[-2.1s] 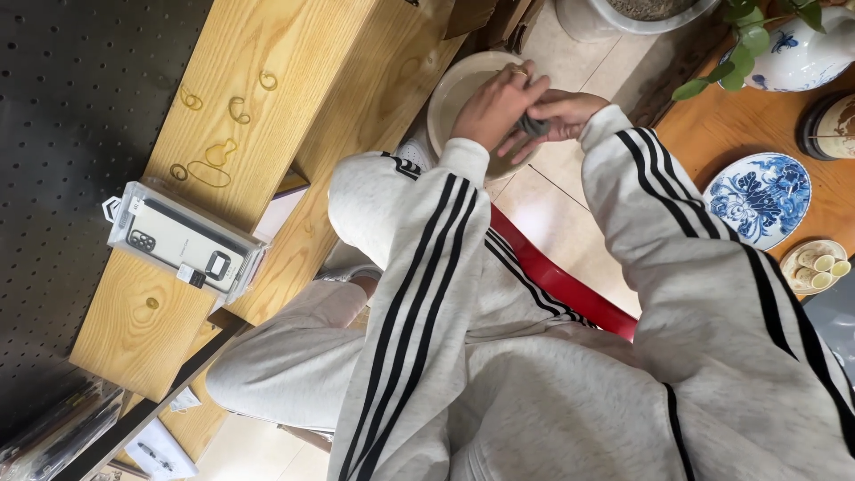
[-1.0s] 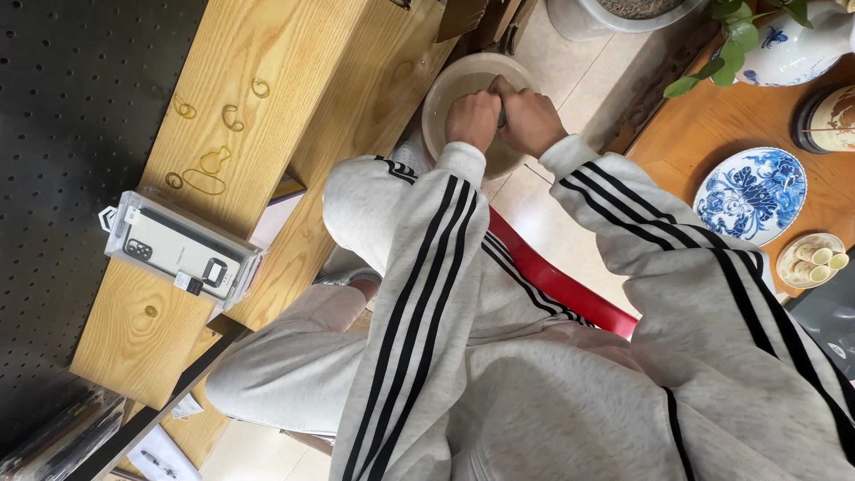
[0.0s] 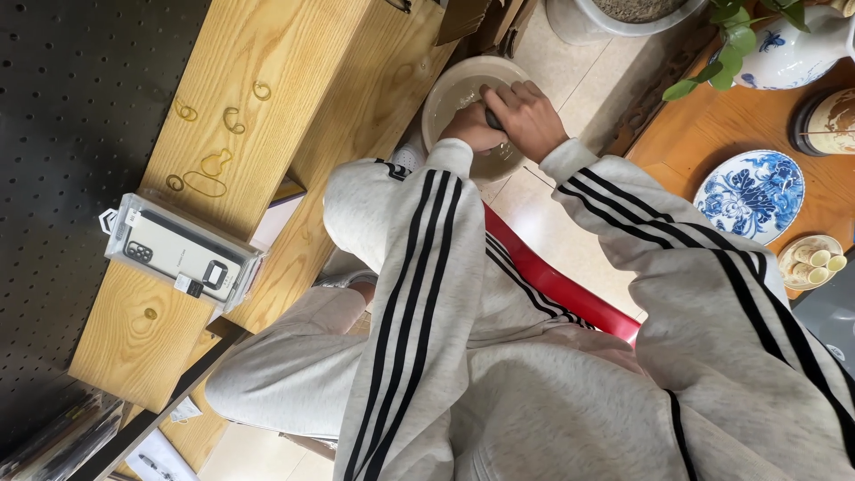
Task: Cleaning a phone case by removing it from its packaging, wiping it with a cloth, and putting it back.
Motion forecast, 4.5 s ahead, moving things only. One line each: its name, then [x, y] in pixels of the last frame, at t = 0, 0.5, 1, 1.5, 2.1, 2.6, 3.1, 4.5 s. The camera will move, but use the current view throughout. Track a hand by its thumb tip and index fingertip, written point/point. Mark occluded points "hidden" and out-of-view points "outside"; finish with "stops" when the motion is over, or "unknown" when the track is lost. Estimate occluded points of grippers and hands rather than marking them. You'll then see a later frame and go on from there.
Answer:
gray cleaning cloth: [493, 116] [505, 96] [541, 125] [509, 106] [498, 118] [494, 118] [491, 120] [502, 105]
left hand: [500, 138]/[498, 127] [497, 107]/[498, 77] [516, 92]/[523, 93] [477, 96]/[490, 108] [484, 122]/[487, 120] [485, 127]/[487, 123] [495, 133]/[493, 117] [480, 101]/[491, 108]
right hand: [502, 101]/[488, 93] [514, 96]/[502, 82] [515, 136]/[532, 133] [497, 119]/[498, 100] [511, 103]/[498, 81] [507, 101]/[493, 85] [505, 135]/[486, 102] [499, 108]/[496, 84]

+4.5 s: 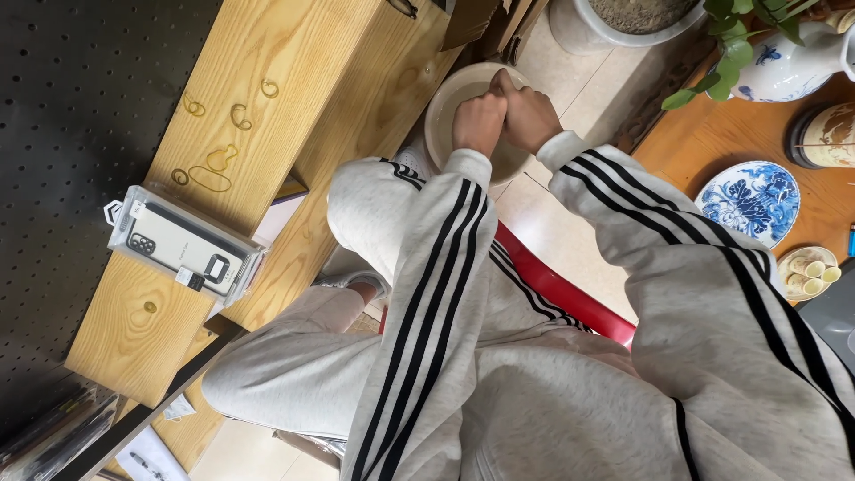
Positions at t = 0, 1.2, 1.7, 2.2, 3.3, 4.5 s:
gray cleaning cloth: [504, 112] [499, 121] [521, 118] [520, 114] [500, 122] [502, 127]
left hand: [481, 108]/[492, 115] [496, 133]/[490, 119] [499, 99]/[511, 89] [499, 103]/[507, 98] [490, 130]/[491, 123] [497, 134]/[499, 130]
right hand: [500, 116]/[498, 91] [509, 118]/[497, 94] [515, 120]/[494, 109] [492, 144]/[519, 130] [503, 112]/[494, 99] [513, 105]/[495, 103]

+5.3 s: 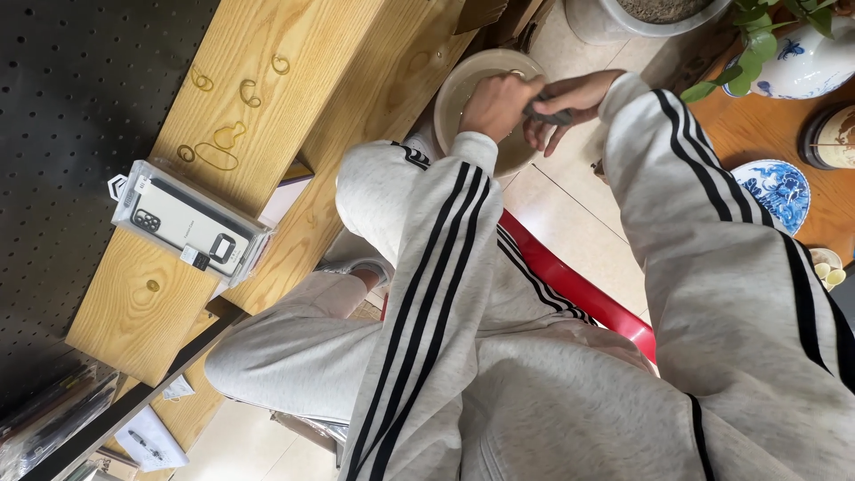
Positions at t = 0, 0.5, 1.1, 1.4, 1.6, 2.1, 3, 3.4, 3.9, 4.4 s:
gray cleaning cloth: [548, 112] [534, 103] [517, 111] [515, 115] [515, 115] [516, 117] [528, 97] [450, 137] [237, 307] [256, 310]
left hand: [524, 102]/[532, 89] [509, 94]/[519, 85] [497, 110]/[507, 111] [503, 120]/[506, 112] [502, 120]/[507, 116] [502, 122]/[505, 114] [507, 81]/[518, 65] [433, 147]/[424, 106] [236, 318]/[204, 314] [228, 314]/[228, 318]
right hand: [534, 112]/[519, 137] [514, 124]/[515, 110] [520, 104]/[522, 80] [526, 102]/[518, 83] [525, 99]/[518, 84] [521, 97]/[517, 86] [502, 115]/[517, 82] [433, 155]/[433, 121] [239, 299]/[238, 287] [247, 264]/[251, 263]

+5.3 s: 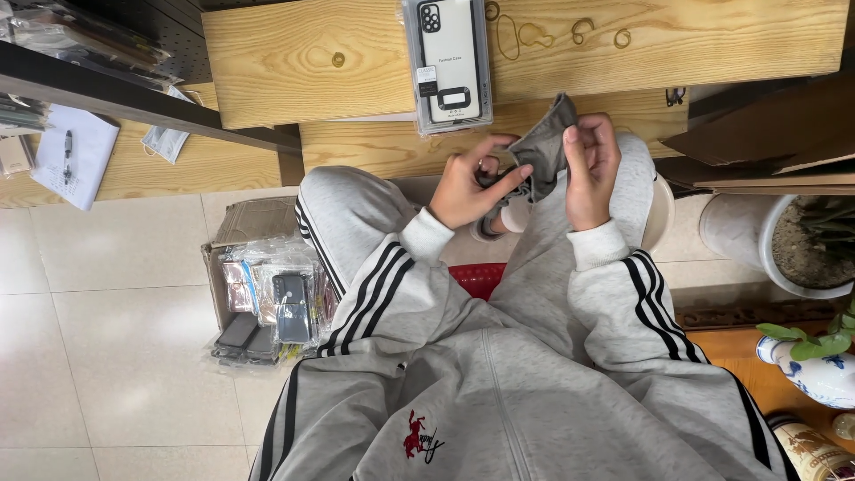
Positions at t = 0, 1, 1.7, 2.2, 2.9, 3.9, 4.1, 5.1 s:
gray cleaning cloth: [537, 150] [542, 169] [538, 162] [487, 158] [470, 155] [495, 124] [489, 123] [486, 212]
left hand: [524, 168]/[513, 150] [517, 178]/[516, 177] [512, 174]/[521, 166] [475, 135]/[484, 146] [433, 124]/[442, 108] [441, 137]/[431, 97] [433, 133]/[414, 93] [426, 211]/[409, 184]
right hand: [574, 129]/[572, 133] [539, 147]/[553, 158] [552, 140]/[561, 103] [510, 172]/[522, 152] [508, 206]/[499, 170] [582, 122]/[593, 109] [592, 120]/[601, 113] [569, 205]/[569, 179]

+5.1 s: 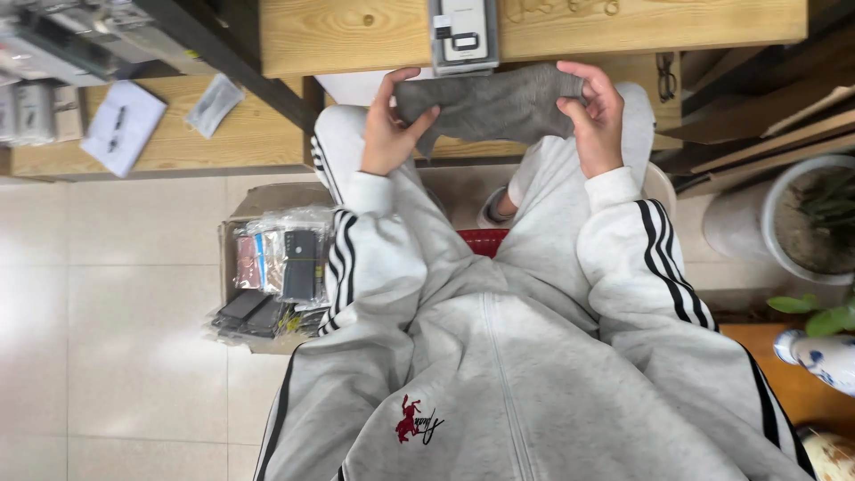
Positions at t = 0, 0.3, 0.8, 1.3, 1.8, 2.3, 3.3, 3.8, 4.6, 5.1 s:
gray cleaning cloth: [488, 106] [483, 120] [488, 118] [494, 111] [501, 113] [500, 109] [499, 105] [502, 109] [503, 152] [499, 139]
left hand: [434, 106]/[421, 76] [428, 125]/[422, 93] [412, 130]/[423, 93] [414, 120]/[424, 108] [416, 124]/[414, 106] [404, 108]/[402, 107] [407, 111]/[406, 101] [403, 95]/[403, 93] [489, 125]/[487, 119] [474, 107]/[500, 107]
right hand: [562, 100]/[561, 67] [553, 109]/[549, 78] [548, 107]/[557, 79] [564, 88]/[570, 69] [595, 73]/[595, 59] [598, 70]/[594, 64] [603, 68]/[612, 58] [609, 67]/[625, 57] [511, 116]/[538, 99] [484, 145]/[521, 95]

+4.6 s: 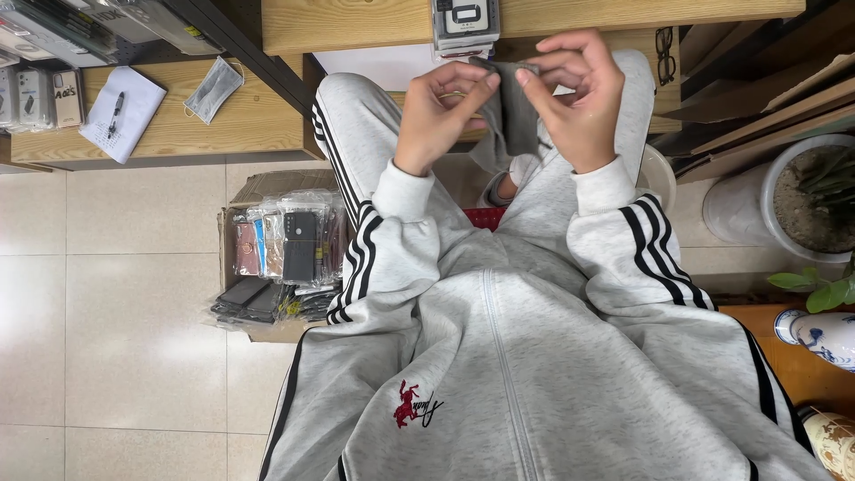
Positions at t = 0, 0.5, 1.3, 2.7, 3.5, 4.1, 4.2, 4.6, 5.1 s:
gray cleaning cloth: [508, 110] [504, 95] [522, 96] [498, 84] [498, 79] [501, 94] stops
left hand: [495, 81]/[492, 78] [480, 60]/[505, 67] [492, 96]/[473, 105] [469, 73]/[453, 49] [477, 91]/[454, 52] [462, 102]/[474, 87] [458, 102]/[475, 92] [449, 107]/[478, 108] [440, 80]/[460, 111]
right hand: [517, 70]/[543, 50] [490, 101]/[527, 45] [555, 55]/[579, 26] [530, 70]/[518, 57] [518, 90]/[517, 66] [520, 95]/[521, 85] [519, 102]/[521, 88] [524, 99]/[535, 104] [529, 98]/[537, 109]

